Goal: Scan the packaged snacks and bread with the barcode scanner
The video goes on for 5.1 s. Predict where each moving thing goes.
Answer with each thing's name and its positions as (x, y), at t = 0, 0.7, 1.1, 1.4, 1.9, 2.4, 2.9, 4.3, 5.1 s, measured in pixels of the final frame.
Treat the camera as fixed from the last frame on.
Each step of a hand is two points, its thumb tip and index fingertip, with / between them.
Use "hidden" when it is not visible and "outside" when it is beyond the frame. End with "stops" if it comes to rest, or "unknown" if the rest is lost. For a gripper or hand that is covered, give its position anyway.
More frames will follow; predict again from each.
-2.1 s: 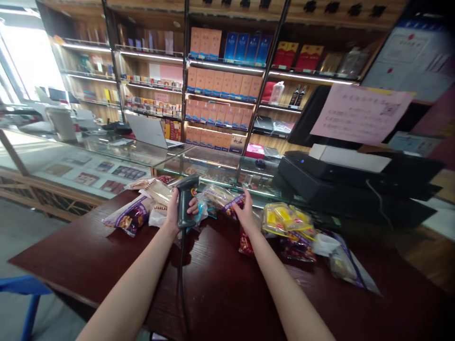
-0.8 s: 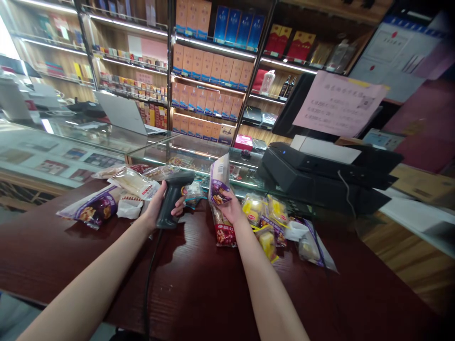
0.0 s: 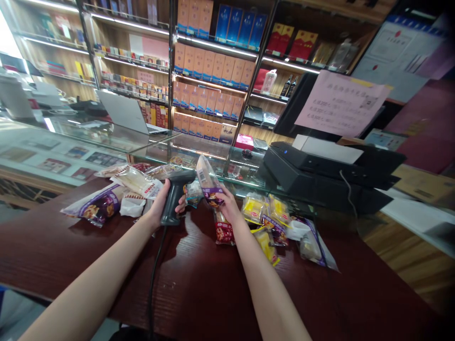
black handheld barcode scanner: (175, 194) (175, 195) (171, 191) (164, 188) (149, 182) (146, 182) (146, 182) (147, 256) (150, 258)
clear and purple bread bag: (209, 182) (208, 181) (207, 181) (214, 188) (226, 204) (233, 215) stops
clear cake packet with teal ends: (172, 200) (172, 200) (172, 200) (172, 200) (172, 200) (171, 205) (168, 201) (204, 233) (201, 239)
left hand: (169, 178)/(185, 193) (169, 178)/(186, 193) (162, 176)/(178, 193) (154, 174)/(174, 184) (134, 172)/(158, 178) (130, 171)/(156, 176) (130, 171)/(155, 177) (140, 230)/(164, 251) (144, 230)/(165, 255)
right hand: (216, 194)/(216, 181) (216, 195)/(215, 183) (214, 194)/(215, 181) (221, 195)/(215, 183) (213, 203)/(215, 189) (175, 225)/(171, 202) (182, 212)/(174, 199) (211, 228)/(213, 222) (208, 231)/(208, 226)

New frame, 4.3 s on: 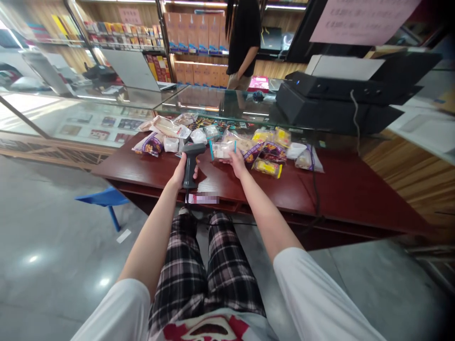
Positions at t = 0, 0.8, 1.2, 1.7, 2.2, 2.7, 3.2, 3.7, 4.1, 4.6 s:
black handheld barcode scanner: (191, 164) (193, 166) (195, 167) (190, 164) (189, 164) (178, 160) stops
clear and purple bread bag: (245, 147) (245, 147) (245, 147) (245, 147) (245, 147) (229, 144) (235, 145) stops
clear cake packet with teal ends: (223, 151) (221, 155) (222, 153) (230, 146) (275, 160) (270, 157) stops
clear cake packet with teal ends: hidden hidden hidden hidden hidden (190, 150) (190, 150) (200, 154) (202, 152) (214, 146)
left hand: (183, 150)/(199, 163) (186, 150)/(200, 165) (188, 151)/(202, 166) (181, 149)/(198, 161) (181, 150)/(197, 161) (163, 153)/(183, 158) (166, 152)/(183, 157) (163, 155)/(180, 156) (164, 153)/(182, 156) (168, 152)/(186, 157)
right hand: (227, 150)/(228, 149) (225, 151)/(224, 151) (224, 151)/(225, 151) (236, 148)/(235, 147) (261, 168)/(270, 156) (230, 150)/(229, 137) (202, 155)/(195, 144) (207, 154)/(202, 151) (202, 165)/(200, 151) (218, 145)/(211, 139)

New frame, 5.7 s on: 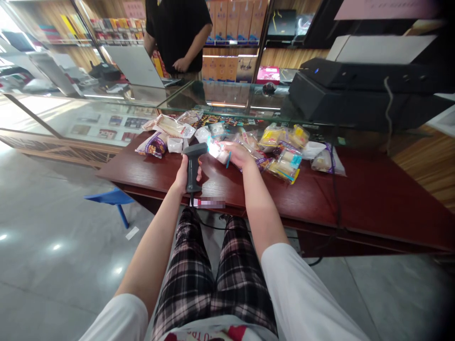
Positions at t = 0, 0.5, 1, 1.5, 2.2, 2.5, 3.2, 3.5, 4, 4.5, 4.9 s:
black handheld barcode scanner: (193, 166) (191, 164) (191, 163) (190, 162) (180, 163) (181, 163) stops
clear cake packet with teal ends: (220, 152) (221, 149) (244, 136) (269, 144) stops
white wrapped pastry packet: (203, 135) (203, 135) (203, 135) (203, 135) (203, 135) (203, 135) (203, 135) (201, 140) (205, 144) (205, 147) (212, 146)
left hand: (183, 152)/(200, 164) (181, 151)/(200, 161) (181, 152)/(199, 160) (178, 151)/(197, 159) (167, 155)/(186, 159) (167, 155)/(187, 159) (172, 153)/(190, 157) stops
right hand: (222, 150)/(217, 145) (222, 146)/(217, 140) (246, 137)/(244, 126) (216, 146)/(209, 146) (240, 148)/(234, 147) (238, 148)/(232, 145) (209, 149)/(210, 137) (208, 151)/(206, 143) (210, 148)/(210, 139) (204, 154)/(208, 140) (212, 151)/(218, 139)

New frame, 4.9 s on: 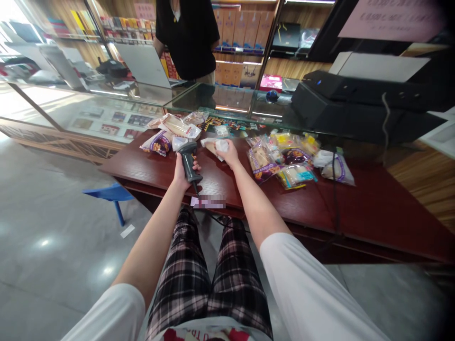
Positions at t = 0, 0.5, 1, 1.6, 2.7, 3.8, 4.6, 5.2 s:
black handheld barcode scanner: (188, 162) (187, 163) (196, 165) (197, 167) (197, 166) (196, 165) stops
white wrapped pastry packet: (216, 147) (225, 143) (222, 147) (222, 146) (220, 149) (235, 150) (247, 156) (251, 155)
left hand: (178, 152)/(194, 157) (178, 152)/(195, 158) (187, 151)/(205, 161) (188, 152)/(206, 163) (189, 151)/(206, 163) (188, 150)/(205, 161) stops
right hand: (216, 152)/(222, 141) (227, 152)/(231, 146) (229, 156)/(226, 149) (232, 156)/(225, 148) (229, 156)/(219, 149) (225, 160)/(223, 150) (236, 158)/(238, 149) (240, 157)/(239, 143)

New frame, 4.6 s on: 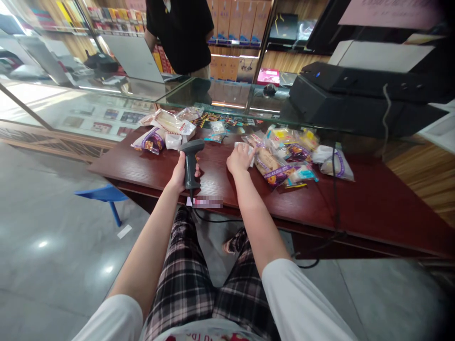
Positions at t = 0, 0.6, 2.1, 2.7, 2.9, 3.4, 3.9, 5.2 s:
small teal-edged snack packet: hidden (211, 138) (213, 142) (212, 140) (213, 140) (213, 144) (218, 145) (217, 154)
right hand: (233, 155)/(235, 146) (236, 154)/(236, 140) (218, 150)/(217, 145) (218, 150)/(214, 145) (217, 149)/(213, 144) (210, 151)/(211, 143) (217, 143)/(217, 142) (213, 164)/(216, 150)

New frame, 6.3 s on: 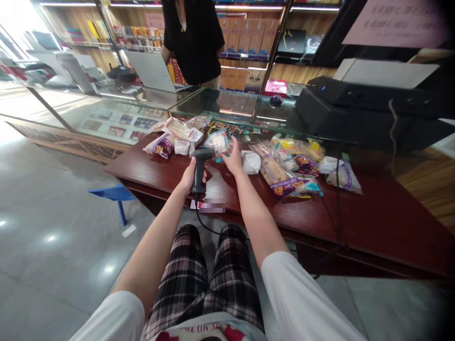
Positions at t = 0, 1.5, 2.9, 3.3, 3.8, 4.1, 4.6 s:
black handheld barcode scanner: (200, 169) (200, 169) (186, 166) stops
small teal-edged snack packet: (220, 144) (224, 146) (241, 153) stops
left hand: (194, 155)/(207, 167) (193, 154)/(207, 166) (175, 158)/(190, 160) stops
right hand: (220, 153)/(231, 135) (227, 155)/(230, 137) (220, 159)/(217, 147) (214, 152)/(217, 146) (216, 150)/(217, 150) (215, 150)/(217, 145) (210, 154)/(212, 143)

